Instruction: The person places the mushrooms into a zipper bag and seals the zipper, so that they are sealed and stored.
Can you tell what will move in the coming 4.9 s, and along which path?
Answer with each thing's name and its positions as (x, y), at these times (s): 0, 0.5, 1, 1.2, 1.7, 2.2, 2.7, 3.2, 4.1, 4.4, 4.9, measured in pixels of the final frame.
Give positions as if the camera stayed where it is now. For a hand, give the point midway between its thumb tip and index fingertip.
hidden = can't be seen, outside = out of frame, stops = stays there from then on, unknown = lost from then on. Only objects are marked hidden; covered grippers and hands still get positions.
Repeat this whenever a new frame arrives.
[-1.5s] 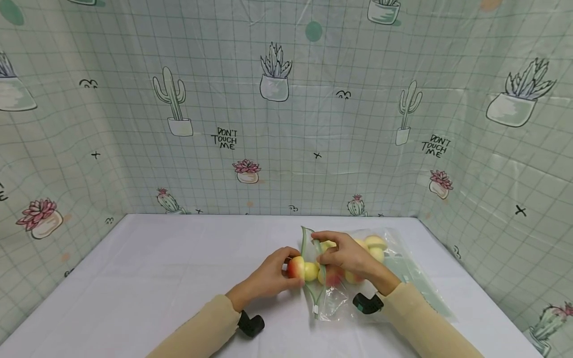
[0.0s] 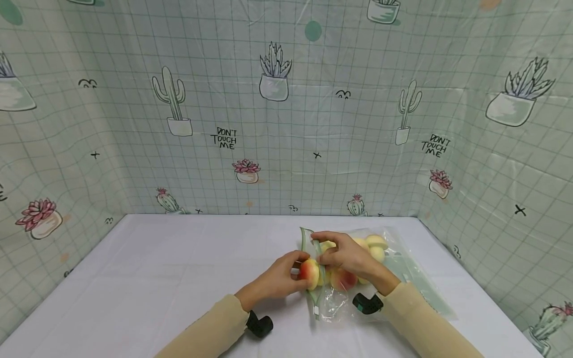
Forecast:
yellow and red toy mushroom: (312, 273) (314, 276) (316, 276) (316, 277) (318, 278) (323, 278) (324, 278) (326, 278) (335, 280) (333, 276) (333, 276)

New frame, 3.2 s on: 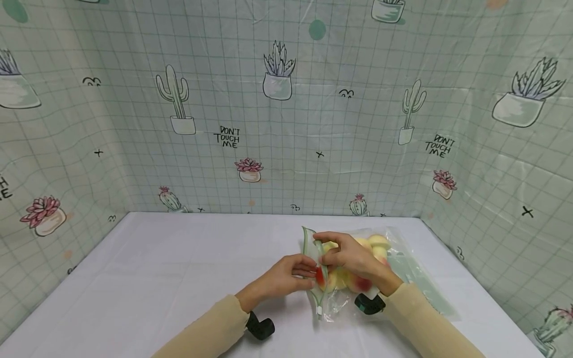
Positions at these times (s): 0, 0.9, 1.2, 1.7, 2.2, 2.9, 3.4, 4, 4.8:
left hand: (318, 273) (320, 274) (313, 273) (318, 267) (322, 257) (317, 251) (314, 249) (314, 250) (312, 243)
right hand: (318, 247) (318, 247) (319, 245) (321, 243) (325, 241) (330, 247) (334, 263) (333, 275) (331, 309)

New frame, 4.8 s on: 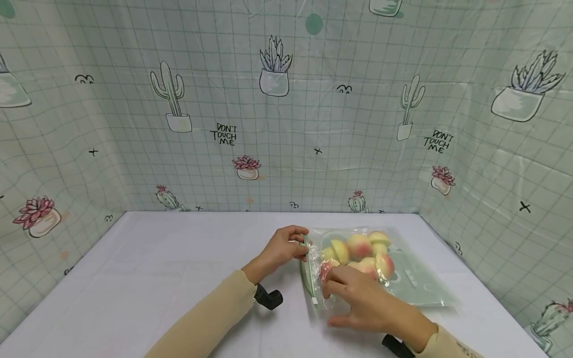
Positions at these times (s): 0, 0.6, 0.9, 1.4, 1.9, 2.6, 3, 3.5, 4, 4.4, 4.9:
left hand: (311, 241) (310, 241) (306, 246) (308, 274) (317, 293) (322, 296) (320, 295) (322, 290) (322, 285) stops
right hand: (329, 308) (329, 299) (329, 298) (328, 294) (328, 292) (328, 291) (328, 288) (327, 289) (328, 287) stops

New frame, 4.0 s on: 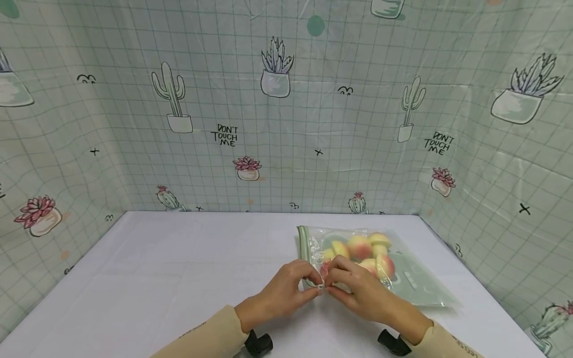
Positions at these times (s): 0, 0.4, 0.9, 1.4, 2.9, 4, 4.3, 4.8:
left hand: (322, 286) (326, 287) (325, 283) (323, 277) (319, 269) (314, 261) (313, 258) (311, 257)
right hand: (328, 288) (330, 288) (331, 286) (333, 276) (335, 277) (334, 279) stops

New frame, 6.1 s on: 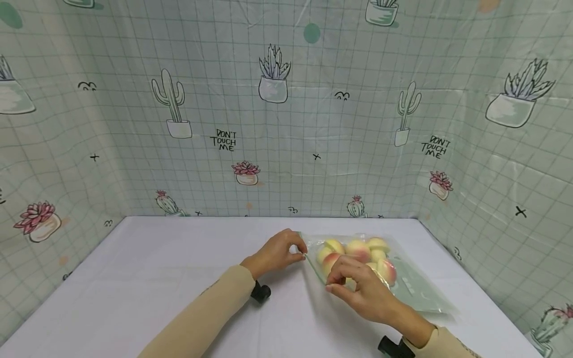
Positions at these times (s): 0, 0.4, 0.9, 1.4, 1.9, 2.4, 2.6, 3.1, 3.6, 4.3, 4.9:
left hand: (308, 255) (307, 254) (307, 250) (306, 248) (305, 246) (303, 243) (302, 242) (299, 239) (294, 238) (294, 235) (287, 237)
right hand: (330, 286) (330, 286) (331, 288) (330, 287) (331, 287) (333, 286) (332, 286) (332, 287) (332, 290) (326, 292) (315, 303)

